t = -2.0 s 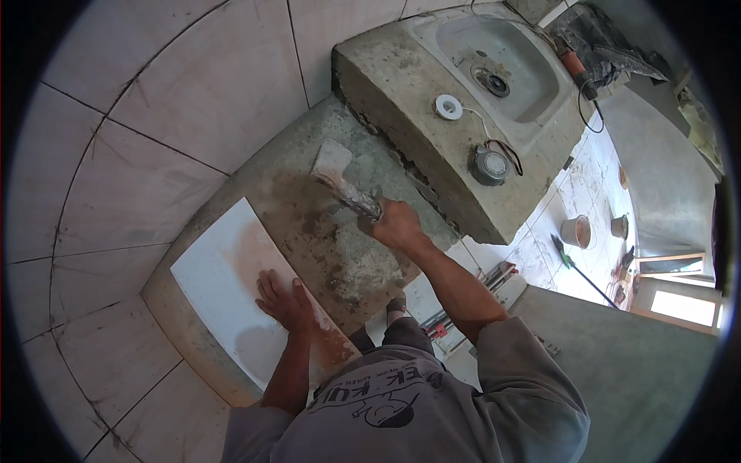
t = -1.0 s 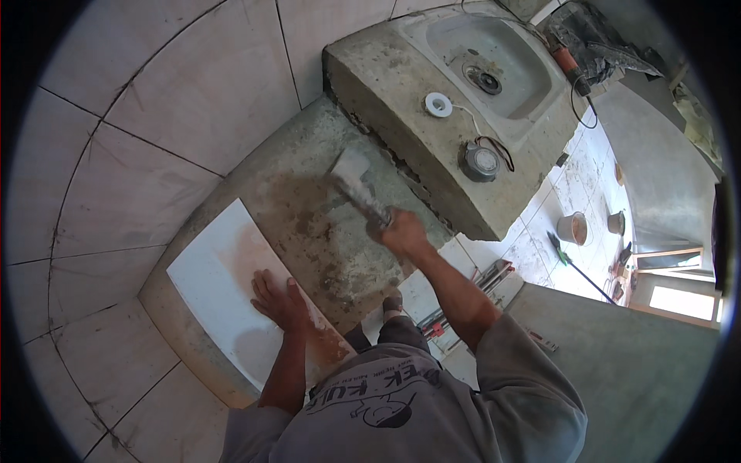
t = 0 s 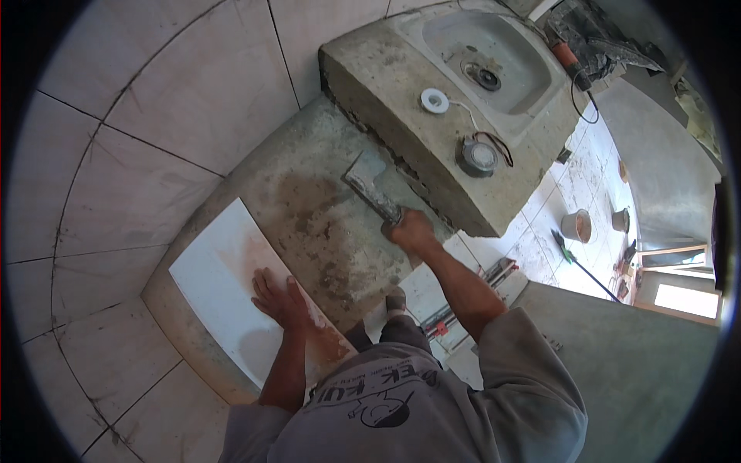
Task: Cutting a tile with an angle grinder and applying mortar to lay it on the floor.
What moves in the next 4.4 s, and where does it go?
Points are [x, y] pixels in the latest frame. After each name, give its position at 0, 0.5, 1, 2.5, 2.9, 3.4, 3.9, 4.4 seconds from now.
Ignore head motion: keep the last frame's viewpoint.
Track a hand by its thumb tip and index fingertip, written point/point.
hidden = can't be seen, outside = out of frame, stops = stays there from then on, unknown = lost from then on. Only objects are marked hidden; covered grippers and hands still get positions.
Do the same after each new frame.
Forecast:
metal hatchet with long handle: [386, 208] [372, 224] [370, 232] [398, 232] [401, 224] [388, 231] [384, 232] [389, 211]
right hand: [387, 227]/[393, 217] [376, 240]/[384, 228] [382, 241]/[387, 230] [400, 246]/[407, 234] [397, 246]/[405, 233] [394, 247]/[402, 239] [395, 245]/[401, 230] [393, 233]/[397, 217]

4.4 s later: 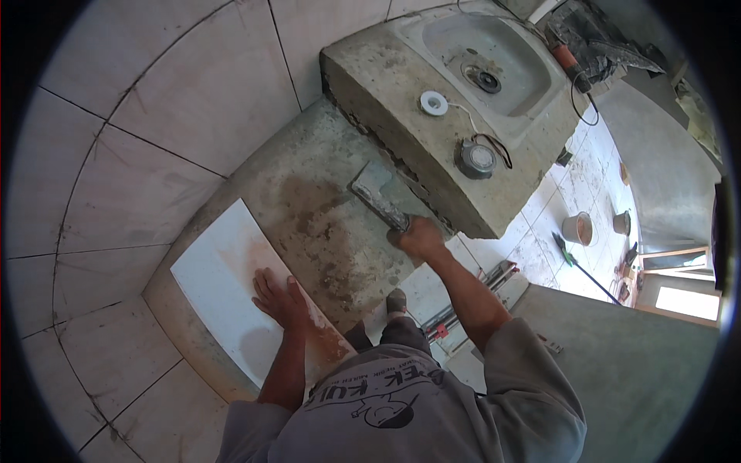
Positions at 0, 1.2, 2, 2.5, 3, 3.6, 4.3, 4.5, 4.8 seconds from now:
metal hatchet with long handle: [390, 214] [376, 213] [364, 215] [378, 195] [361, 192] [368, 184] [347, 191] [366, 207] [411, 263]
right hand: [394, 236]/[398, 220] [382, 231]/[388, 220] [370, 234]/[378, 223] [377, 218]/[385, 208] [364, 215]/[374, 207] [366, 205]/[377, 200] [344, 203]/[351, 203] [361, 224]/[366, 222] [405, 273]/[409, 272]

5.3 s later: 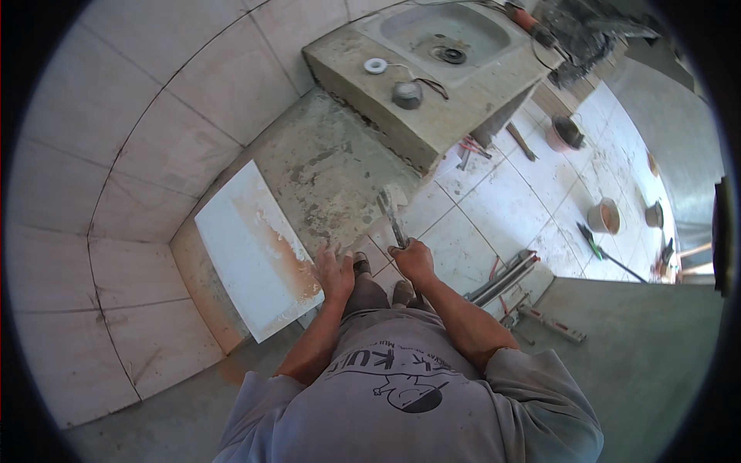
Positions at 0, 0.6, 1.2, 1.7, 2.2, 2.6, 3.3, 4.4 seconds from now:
metal hatchet with long handle: [399, 235] [318, 170] [335, 173] [375, 225] [397, 238] [447, 256] [500, 143] [383, 46]
left hand: [350, 255]/[337, 245] [281, 237]/[273, 230] [263, 216]/[260, 210] [310, 245]/[306, 235] [300, 217]/[297, 210] [344, 244]/[341, 234] [312, 214]/[308, 209] [272, 275]/[268, 277]
right hand: [391, 250]/[406, 251] [297, 146]/[307, 150] [338, 143]/[336, 149] [370, 200]/[377, 201] [396, 210]/[400, 212] [453, 224]/[454, 231] [475, 104]/[489, 109] [360, 36]/[365, 30]

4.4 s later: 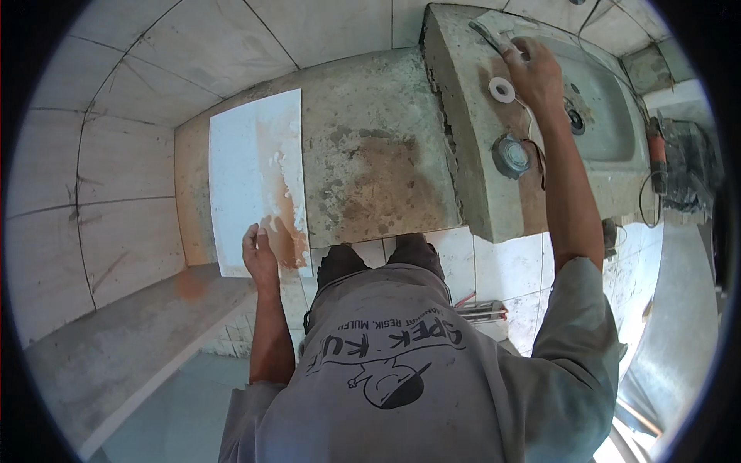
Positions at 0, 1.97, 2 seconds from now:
white tile with reddish stains: [257, 185] [361, 153] [363, 154]
left hand: [261, 231]/[256, 226] [296, 164]/[306, 176] [299, 163]/[308, 176]
right hand: [508, 49]/[517, 44] [433, 239]/[426, 241] [436, 238]/[428, 240]

